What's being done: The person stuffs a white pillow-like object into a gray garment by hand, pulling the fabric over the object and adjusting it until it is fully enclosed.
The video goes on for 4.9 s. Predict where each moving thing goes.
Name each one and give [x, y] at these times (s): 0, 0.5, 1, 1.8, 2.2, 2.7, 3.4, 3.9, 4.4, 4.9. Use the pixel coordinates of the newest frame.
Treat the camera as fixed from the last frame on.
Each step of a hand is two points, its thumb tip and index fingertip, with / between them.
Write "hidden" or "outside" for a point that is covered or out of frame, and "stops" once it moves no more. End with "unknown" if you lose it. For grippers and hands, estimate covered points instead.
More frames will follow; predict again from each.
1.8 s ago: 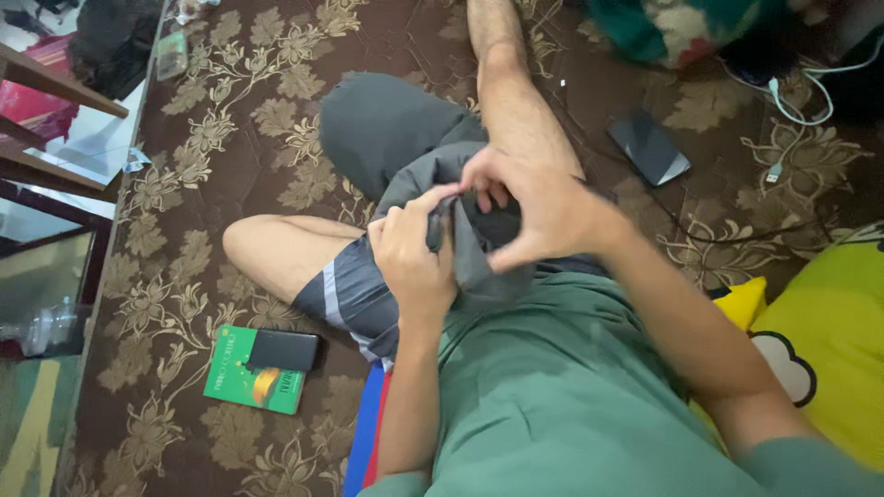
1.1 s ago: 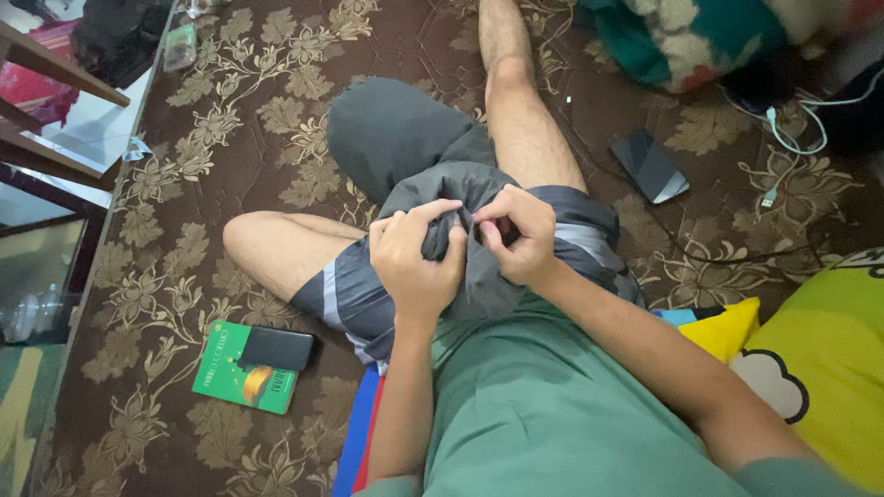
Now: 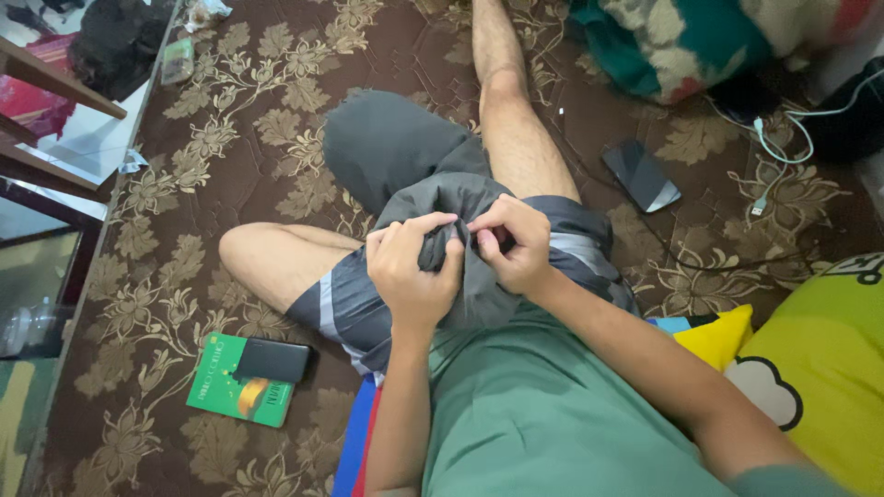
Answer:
left hand: [455, 234]/[448, 220] [456, 236]/[450, 222] [456, 237]/[449, 223] [457, 236]/[451, 223] [456, 235]/[449, 222] [457, 234]/[451, 222] [431, 246]/[425, 216] [419, 263]/[425, 245] [380, 266]/[335, 250] [346, 232]/[373, 235]
right hand: [483, 228]/[477, 227] [483, 228]/[477, 227] [483, 229]/[477, 227] [484, 227]/[478, 227] [484, 227]/[478, 227] [485, 227]/[479, 226] [477, 251]/[461, 211] [544, 145]/[541, 138] [537, 179]/[525, 118] [524, 158]/[503, 175]

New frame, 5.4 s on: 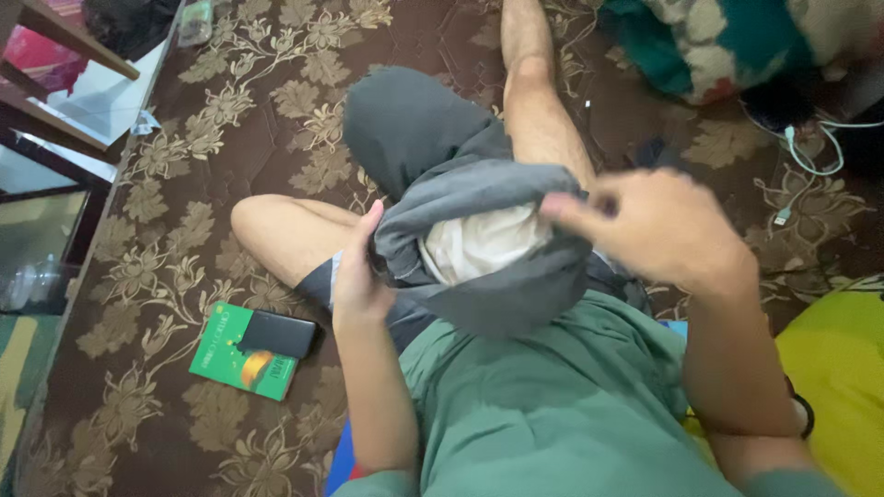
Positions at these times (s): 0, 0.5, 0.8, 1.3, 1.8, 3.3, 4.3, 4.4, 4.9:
gray fabric cover: [453, 177] [436, 119] [439, 129] [436, 156] [443, 170] [461, 181] [422, 137] [421, 129] [440, 149]
white bolster pillow: [481, 243] [446, 159] [450, 187] [451, 232] [470, 254] [477, 262] [477, 178] [476, 171] [487, 198]
left hand: [373, 205]/[406, 200] [374, 238]/[357, 192] [330, 232]/[350, 192] [396, 234]/[328, 195] [396, 227]/[381, 223] [464, 375]/[470, 324] [409, 259]/[402, 263] [401, 260]/[391, 268] [417, 312]/[417, 298]
right hand: [551, 203]/[595, 202] [551, 161]/[557, 120] [571, 135]/[543, 132] [553, 171]/[566, 117] [507, 208]/[514, 184] [534, 353]/[514, 336] [559, 235]/[606, 237] [584, 186]/[610, 203] [584, 169]/[614, 151]

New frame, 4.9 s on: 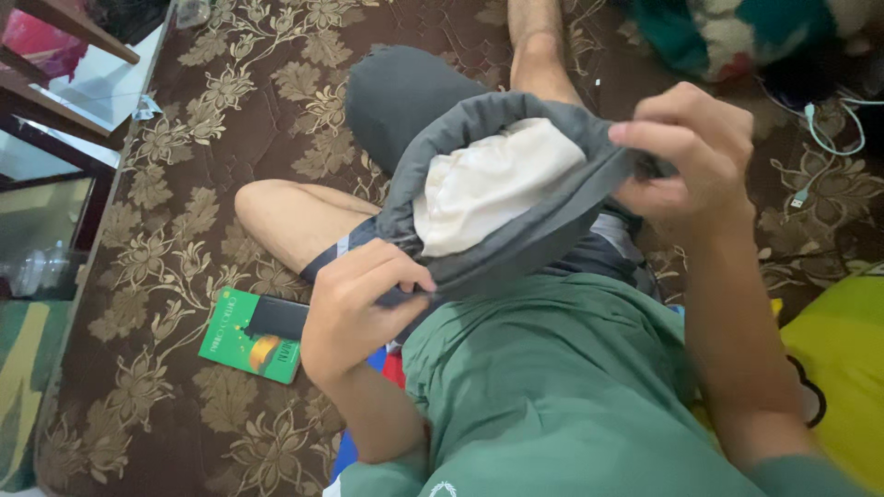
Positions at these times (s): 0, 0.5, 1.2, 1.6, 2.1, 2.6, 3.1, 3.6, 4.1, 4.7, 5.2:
gray fabric cover: [442, 133] [456, 157] [459, 174] [460, 185] [459, 164] [457, 172] [444, 123] [448, 116] [452, 109] [451, 116] [451, 121]
white bolster pillow: [490, 184] [500, 228] [511, 262] [510, 311] [499, 255] [501, 275] [507, 203] [492, 204] [492, 195] [487, 228] [488, 236]
left hand: [420, 301]/[419, 287] [408, 298]/[421, 269] [445, 382]/[460, 345] [450, 280]/[427, 258] [411, 186]/[408, 155] [425, 272]/[390, 252] [454, 215]/[435, 173] [417, 205]/[415, 206] [401, 192]/[426, 184] [423, 187]/[420, 191] [405, 203]/[402, 201]
right hand: [592, 153]/[624, 133] [589, 261]/[606, 240] [549, 212]/[554, 174] [538, 274]/[555, 239] [535, 153]/[523, 176] [591, 248]/[604, 216] [551, 181]/[534, 154] [554, 157]/[566, 134] [574, 139]/[552, 138] [539, 165]/[531, 155] [542, 158]/[559, 155]

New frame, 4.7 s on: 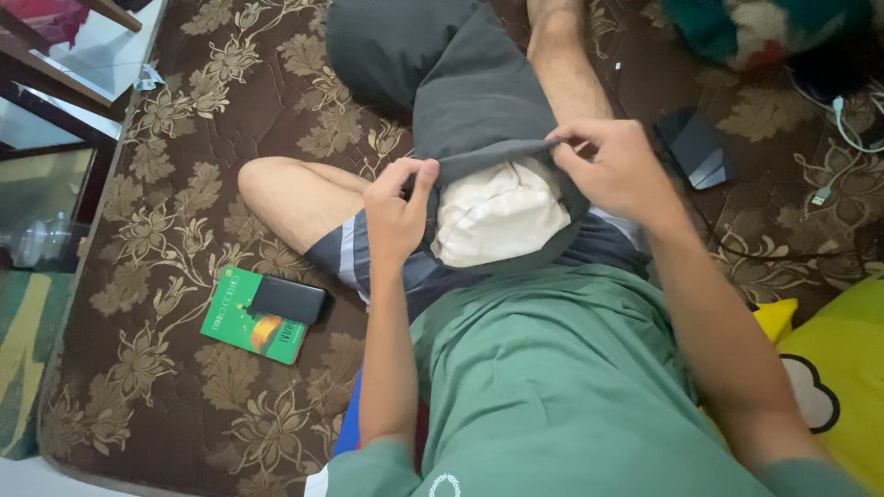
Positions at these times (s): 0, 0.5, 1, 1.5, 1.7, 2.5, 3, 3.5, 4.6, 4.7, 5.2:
gray fabric cover: [467, 94] [467, 99] [448, 69] [451, 68] [461, 82] [463, 94] [462, 95] [456, 95] [456, 75] [456, 77] [448, 66]
white bolster pillow: [499, 213] [498, 222] [494, 140] [497, 147] [499, 179] [494, 224] [499, 224] [502, 234] [500, 234] stops
left hand: [435, 167]/[431, 171] [415, 183]/[411, 181] [418, 191]/[427, 176] [416, 182]/[436, 159] [409, 181]/[435, 157] [428, 199]/[435, 178] [449, 192]/[449, 166] [443, 166]/[456, 174] [449, 166]/[455, 182] [449, 167]/[455, 183] [446, 157]/[447, 173]
right hand: [557, 150]/[549, 139] [560, 142]/[578, 141] [578, 134]/[555, 143] [577, 134]/[542, 124] [579, 131]/[533, 135] [536, 176]/[532, 154] [535, 179]/[528, 157] [534, 150]/[522, 169] [517, 151]/[533, 168] [517, 152]/[532, 172] [515, 142]/[531, 163]

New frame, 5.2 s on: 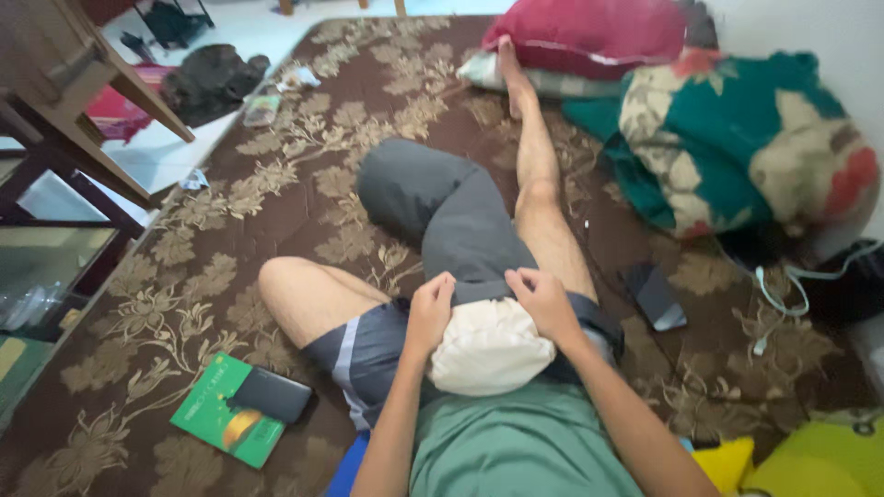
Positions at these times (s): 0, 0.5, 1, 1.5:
gray fabric cover: [459, 211] [450, 215] [445, 208] [438, 211]

